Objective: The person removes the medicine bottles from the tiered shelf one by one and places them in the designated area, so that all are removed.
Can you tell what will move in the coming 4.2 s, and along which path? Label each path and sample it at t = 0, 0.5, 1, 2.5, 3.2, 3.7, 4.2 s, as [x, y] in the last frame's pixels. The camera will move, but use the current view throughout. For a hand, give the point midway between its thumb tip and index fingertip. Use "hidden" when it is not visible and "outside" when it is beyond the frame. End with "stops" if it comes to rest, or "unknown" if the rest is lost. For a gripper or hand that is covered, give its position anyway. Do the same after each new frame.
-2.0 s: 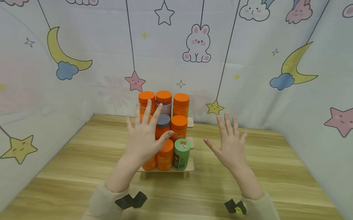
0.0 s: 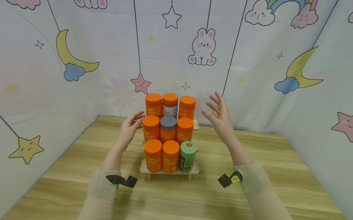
orange medicine bottle: [187, 107] [187, 107] [187, 107] [212, 111] [212, 129] [207, 137] [204, 143]
right hand: [206, 101] [193, 97] [184, 103] [208, 104] [208, 123] [204, 131] [201, 136]

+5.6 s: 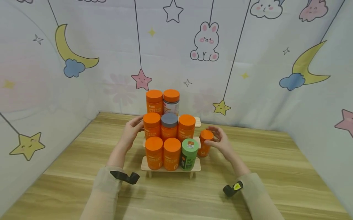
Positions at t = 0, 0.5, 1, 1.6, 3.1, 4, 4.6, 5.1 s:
white-labeled bottle with orange lid: [171, 102] [171, 102] [171, 102] [171, 102] [172, 101] [181, 101] [201, 103] [216, 108]
right hand: [204, 133] [206, 120] [202, 106] [189, 90] [167, 97] [177, 95] [198, 95] [213, 101]

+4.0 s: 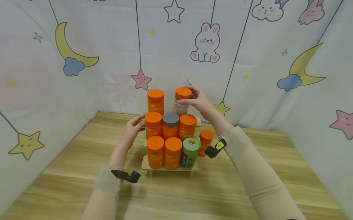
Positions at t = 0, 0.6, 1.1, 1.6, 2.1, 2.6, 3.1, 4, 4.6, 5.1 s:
white-labeled bottle with orange lid: [182, 101] [202, 104] [216, 109] [222, 121] [223, 132] [220, 140] [219, 143] [220, 144] stops
right hand: [178, 95] [199, 95] [213, 101] [219, 113] [219, 124] [216, 133] [215, 136] [215, 136] [220, 127] [219, 113]

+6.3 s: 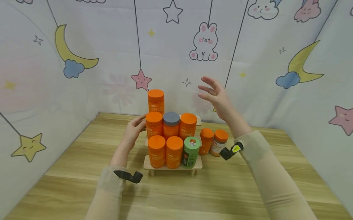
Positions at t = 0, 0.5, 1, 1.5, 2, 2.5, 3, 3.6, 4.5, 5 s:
orange medicine bottle: [156, 101] [156, 101] [156, 101] [156, 101] [157, 102] [156, 102] [157, 102] [166, 99] [195, 93] [210, 97]
right hand: [198, 86] [180, 81] [162, 84] [155, 90] [152, 96] [151, 100] [152, 99] [162, 93] [191, 87] [206, 92]

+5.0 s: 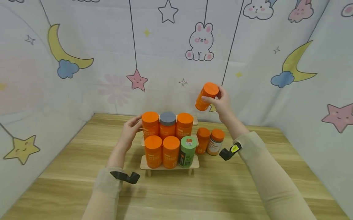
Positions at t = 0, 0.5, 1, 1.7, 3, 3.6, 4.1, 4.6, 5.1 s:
orange medicine bottle: [207, 97] [221, 105] [229, 114] [231, 127] [229, 140] stops
right hand: [202, 92] [216, 100] [224, 108] [224, 122] [224, 134] [223, 135] [224, 134] [226, 127] [223, 116]

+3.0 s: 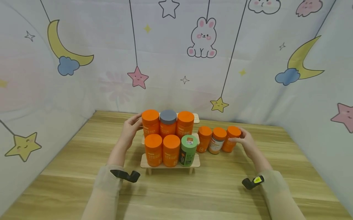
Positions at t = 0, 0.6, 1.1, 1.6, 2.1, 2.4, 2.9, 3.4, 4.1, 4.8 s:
right hand: [226, 132] [225, 133] [226, 132] [228, 125] [226, 115] [218, 110] [203, 109] [190, 112] [183, 118] [180, 122]

